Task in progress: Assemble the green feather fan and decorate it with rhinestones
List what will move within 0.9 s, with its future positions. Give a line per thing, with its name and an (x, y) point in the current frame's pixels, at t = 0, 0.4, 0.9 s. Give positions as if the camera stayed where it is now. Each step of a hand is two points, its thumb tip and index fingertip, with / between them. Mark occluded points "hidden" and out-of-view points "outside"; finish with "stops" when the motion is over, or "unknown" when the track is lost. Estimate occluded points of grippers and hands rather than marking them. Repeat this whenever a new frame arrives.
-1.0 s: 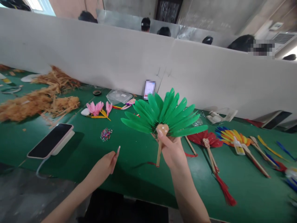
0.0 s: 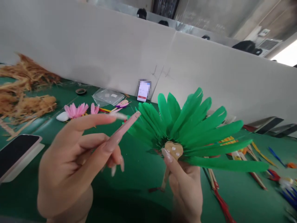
green feather fan with wooden handle: (179, 136) (170, 135) (170, 136)
right hand: (162, 152)/(161, 145) (156, 152)/(158, 144) (155, 152)/(155, 142)

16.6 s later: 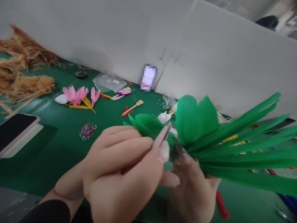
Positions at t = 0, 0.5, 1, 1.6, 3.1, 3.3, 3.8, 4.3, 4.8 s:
green feather fan with wooden handle: (194, 141) (193, 140) (195, 143) (186, 143) (157, 152) (154, 152) (151, 150) (151, 149) (152, 158)
pink tweezers: (161, 138) (161, 145) hidden hidden hidden hidden (93, 167) stops
left hand: (159, 165)/(170, 170) (162, 178)/(162, 188) (102, 105)/(127, 118) (148, 138)/(150, 140) (108, 146)/(111, 140) (122, 163)/(125, 156) (144, 197)/(136, 207) (142, 194)/(139, 200) (120, 161)/(116, 171)
right hand: (181, 148)/(178, 138) (178, 146)/(186, 135) (172, 150)/(180, 148) (158, 149)/(172, 134) (165, 156)/(161, 151) (160, 156)/(159, 148) (155, 163)/(150, 156) (148, 174)/(143, 172) (153, 177)/(148, 173)

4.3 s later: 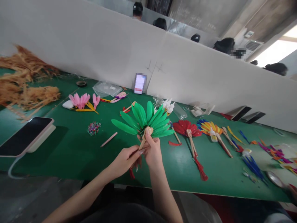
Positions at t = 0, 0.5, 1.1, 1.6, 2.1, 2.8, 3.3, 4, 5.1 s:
green feather fan with wooden handle: (147, 123) (147, 125) (152, 126) (151, 127) (152, 127) (156, 129) stops
left hand: (144, 151)/(142, 158) (129, 128)/(127, 137) (139, 127)/(136, 131) (146, 124)/(146, 120) (145, 121)/(144, 122) (145, 116)/(137, 119) (149, 120)/(139, 120) (151, 126)/(139, 124) (139, 104)/(140, 108)
right hand: (146, 131)/(143, 136) (149, 134)/(146, 136) (152, 136)/(149, 137) (151, 138)/(149, 140) (152, 137)/(148, 139) (154, 138)/(153, 146) (155, 138)/(153, 142) (155, 138)/(152, 140) (157, 137)/(154, 144)

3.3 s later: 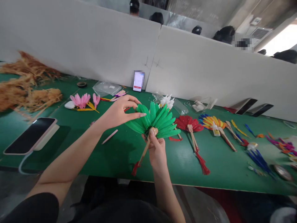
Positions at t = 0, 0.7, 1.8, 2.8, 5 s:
green feather fan with wooden handle: (153, 123) (153, 123) (153, 123) (149, 123) (149, 134)
left hand: (144, 115)/(135, 115) (147, 121)/(135, 120) (133, 100)/(136, 104) (142, 122)/(143, 112) (139, 120)/(145, 119)
right hand: (152, 133)/(150, 136) (152, 133)/(149, 135) (153, 132)/(151, 139) (147, 133)/(144, 133) (146, 145)/(145, 144)

